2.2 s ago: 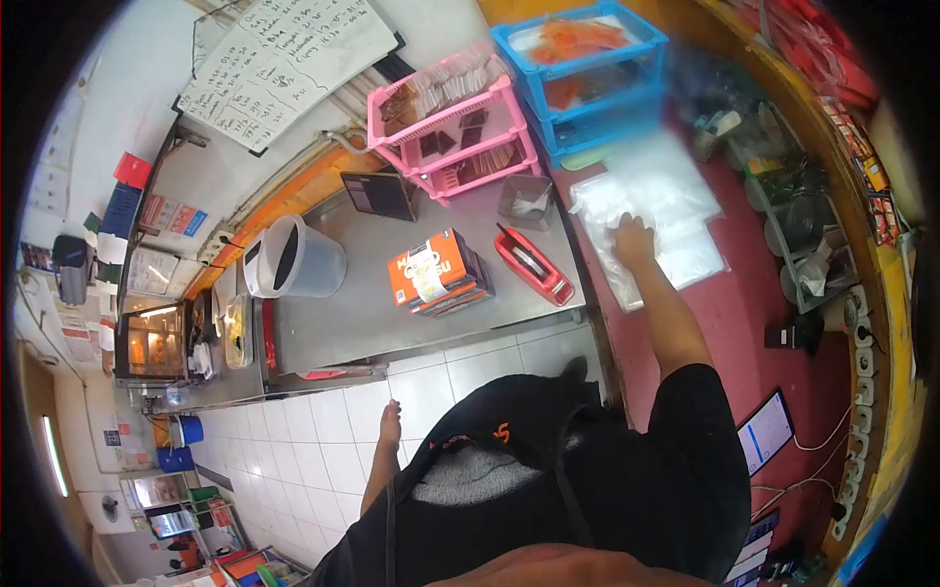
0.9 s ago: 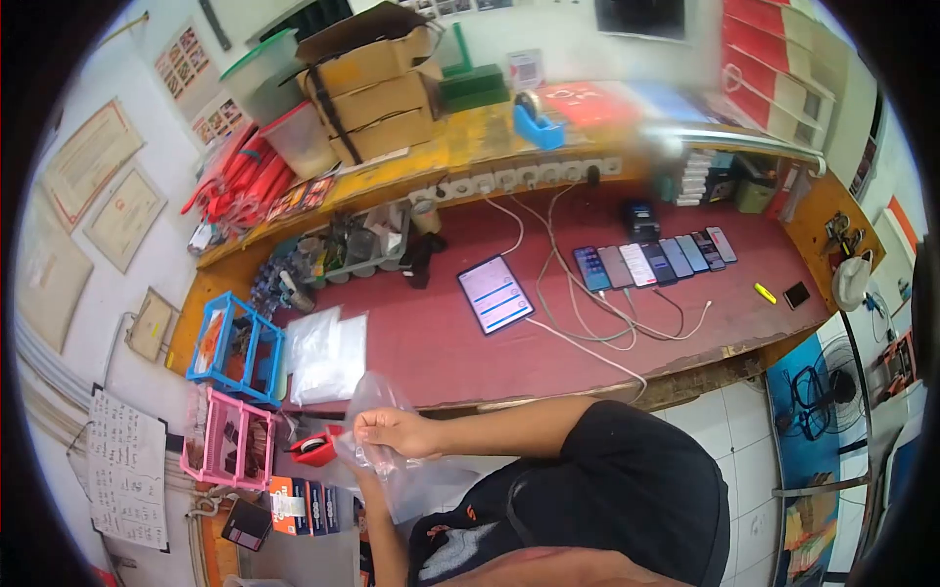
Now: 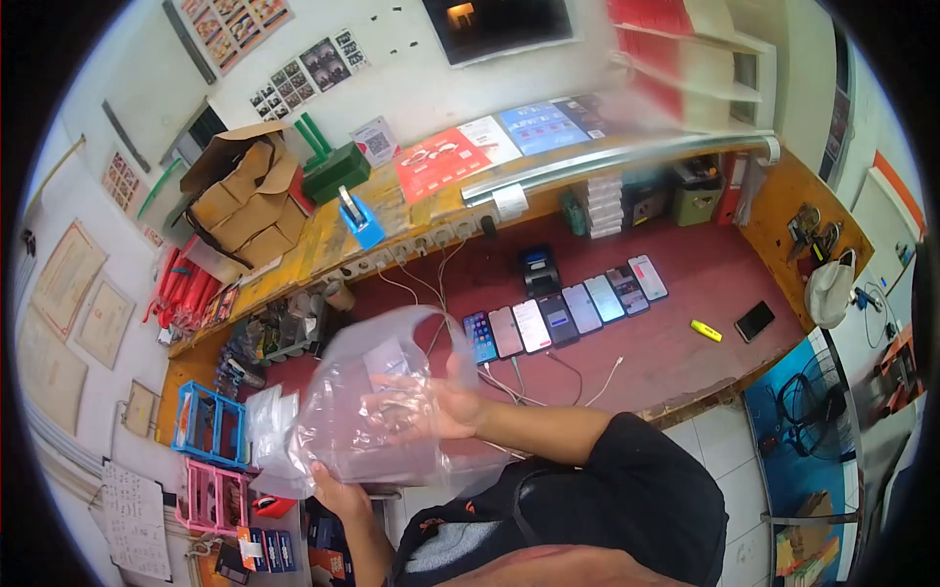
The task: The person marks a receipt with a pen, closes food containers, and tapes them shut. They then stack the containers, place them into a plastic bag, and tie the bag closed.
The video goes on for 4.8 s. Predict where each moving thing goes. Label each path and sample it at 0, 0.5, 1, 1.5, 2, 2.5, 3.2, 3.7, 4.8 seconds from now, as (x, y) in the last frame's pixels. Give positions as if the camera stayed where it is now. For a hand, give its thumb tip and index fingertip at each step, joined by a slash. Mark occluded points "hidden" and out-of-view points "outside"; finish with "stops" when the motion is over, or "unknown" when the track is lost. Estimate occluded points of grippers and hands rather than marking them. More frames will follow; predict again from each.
large clear plastic bag: (374, 404) (378, 391) (417, 441) (405, 410) (348, 452) (272, 498) (246, 549) (236, 448) (273, 421)
left hand: (313, 463)/(322, 439) (378, 470)/(387, 479) (416, 453)/(417, 460) (309, 468)/(305, 474) (296, 484)/(280, 475) (287, 549)/(291, 549) (234, 575)/(242, 576) (229, 478)/(225, 481) (264, 449)/(262, 453)
right hand: (448, 357)/(376, 380) (417, 407)/(416, 408) (413, 468)/(425, 459) (498, 362)/(504, 360) (372, 386)/(361, 382) (231, 536)/(207, 534) (261, 547)/(264, 542) (256, 416)/(247, 413) (278, 311)/(279, 304)

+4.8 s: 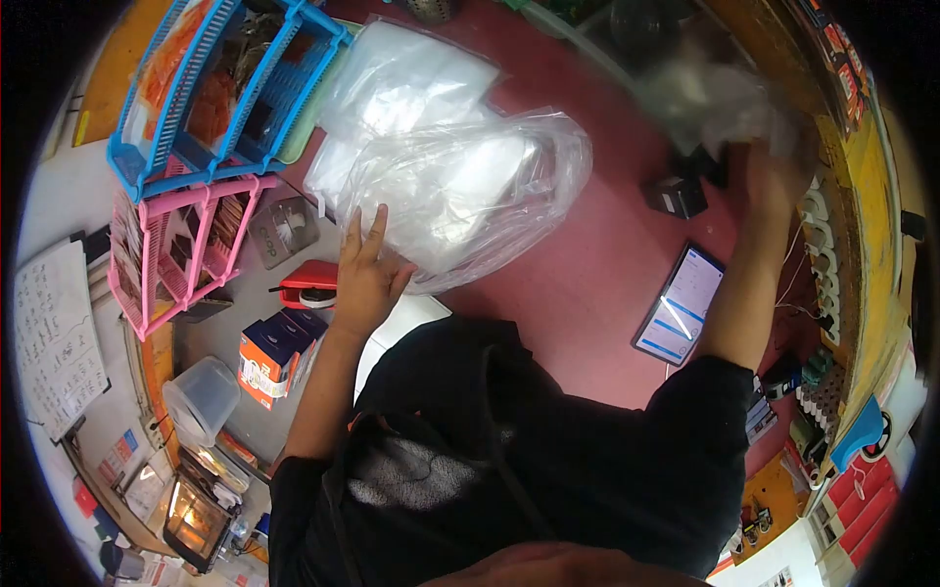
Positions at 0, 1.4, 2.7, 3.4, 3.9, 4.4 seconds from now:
large clear plastic bag: (467, 198) (473, 226) (357, 240) (211, 380) (257, 386) hidden
left hand: (411, 271)/(398, 269) (415, 293)/(387, 302) (304, 325)/(286, 331) (211, 477)/(194, 472) (287, 436)/(272, 432) (340, 342)/(348, 329)
right hand: (763, 112)/(772, 101) (693, 102)/(686, 93) (464, 255)/(439, 237) (345, 401)/(342, 395) (360, 404)/(362, 399) (457, 314)/(459, 306)

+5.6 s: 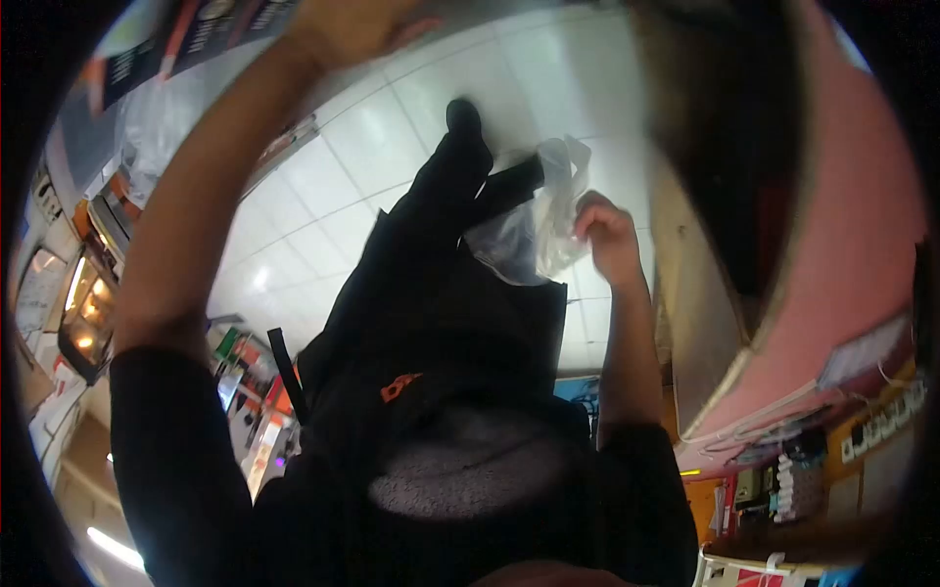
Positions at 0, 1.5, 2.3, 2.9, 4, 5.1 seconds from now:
large clear plastic bag: (159, 129) (159, 129) (159, 129) (159, 129) (150, 136) (140, 153)

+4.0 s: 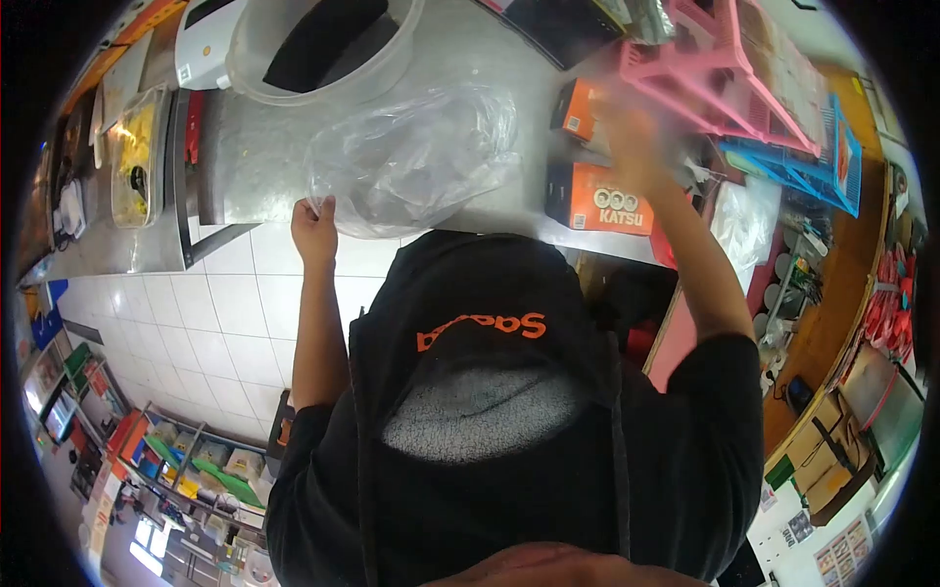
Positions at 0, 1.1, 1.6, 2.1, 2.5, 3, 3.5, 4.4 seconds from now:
large clear plastic bag: (414, 158) (415, 165) (415, 166) (417, 168) (406, 165) (411, 164) (402, 187) (499, 169)
orange food box with receipt: (602, 117) (598, 122) (598, 122) (590, 120) (500, 88) (375, 192) (385, 189) hidden
orange Mang Katsu food box: hidden (590, 195) (422, 168) (409, 172) (409, 172) hidden hidden hidden
left hand: (328, 195)/(325, 203) (332, 202)/(342, 213) (328, 205)/(343, 218) (328, 213)/(342, 224) (333, 211)/(349, 213) (332, 214)/(346, 213) (287, 254)/(300, 278) (436, 240)/(418, 220)
right hand: (588, 179)/(590, 107) (565, 225)/(555, 158) (432, 197)/(376, 158) (584, 138)/(573, 75) (513, 126)/(485, 38) (402, 179)/(363, 131) (508, 115)/(518, 122) (422, 182)/(420, 147)

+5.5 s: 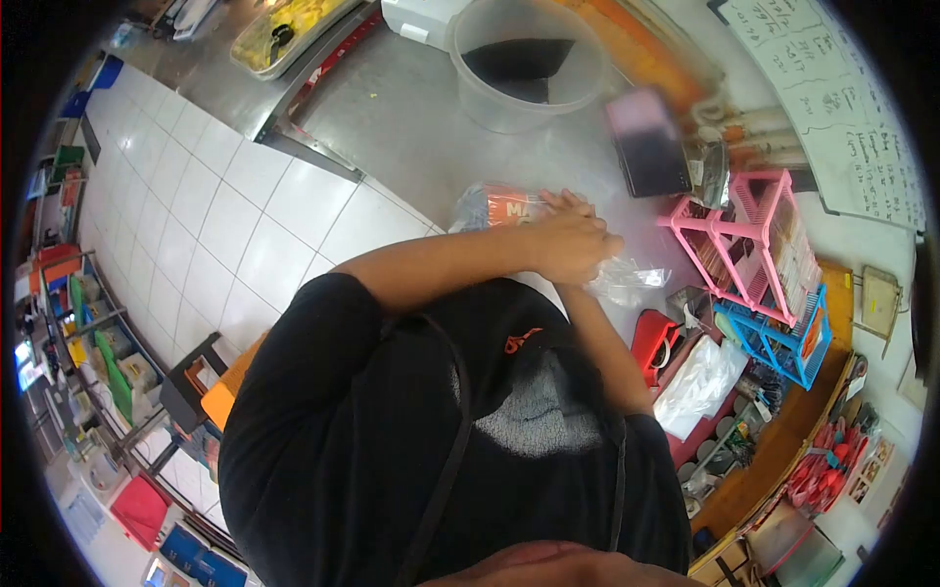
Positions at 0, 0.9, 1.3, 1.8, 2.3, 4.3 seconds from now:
large clear plastic bag: (551, 242) (644, 208) (560, 225) (493, 179) (498, 173) (613, 300)
orange food box with receipt: (514, 213) (705, 225) (523, 255) (476, 183) stops
orange Mang Katsu food box: hidden (617, 203) (584, 206) (556, 210) (538, 212) hidden
left hand: (580, 276)/(599, 244) (406, 78)/(350, 56) (559, 225)/(564, 181) (491, 201)/(489, 196) (485, 175)/(483, 165) (605, 298)/(605, 294)
right hand: (573, 224)/(556, 193) (760, 206)/(744, 151) (533, 224)/(525, 200) (564, 165)/(578, 149) (594, 146)/(619, 129) (716, 334)/(716, 329)

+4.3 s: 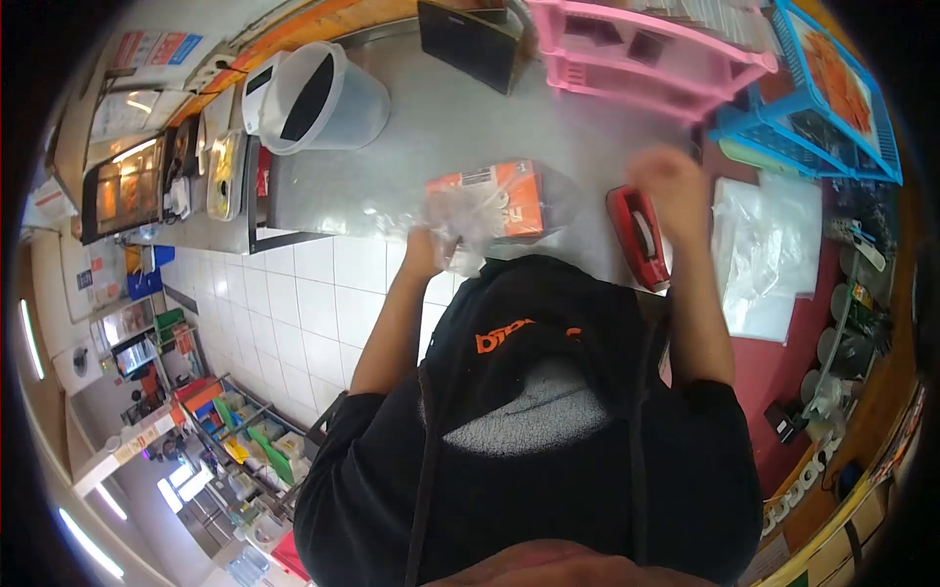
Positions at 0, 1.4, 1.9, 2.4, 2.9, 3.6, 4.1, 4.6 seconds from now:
large clear plastic bag: (477, 213) (470, 238) (473, 253) (480, 229) (457, 210) (475, 263) (622, 462) (653, 514)
orange food box with receipt: (485, 200) (485, 200) (485, 200) (485, 200) (485, 200) (495, 284) (636, 463) (668, 515)
orange Mang Katsu food box: hidden hidden hidden hidden hidden hidden (614, 445) (656, 493)
orange Mang Katsu food box: hidden hidden hidden hidden hidden hidden (618, 467) (654, 515)
left hand: (457, 218)/(462, 213) (473, 261)/(473, 240) (476, 273)/(478, 254) (475, 258)/(464, 248) (453, 221)/(461, 203) (469, 268)/(472, 258) (673, 459)/(663, 460) (704, 546)/(706, 548)
right hand: (635, 164)/(633, 156) (484, 213)/(486, 206) (480, 232)/(479, 218) (478, 228)/(475, 217) (506, 216)/(500, 205) (510, 298)/(523, 292) (479, 486)/(478, 488) (424, 488)/(418, 484)

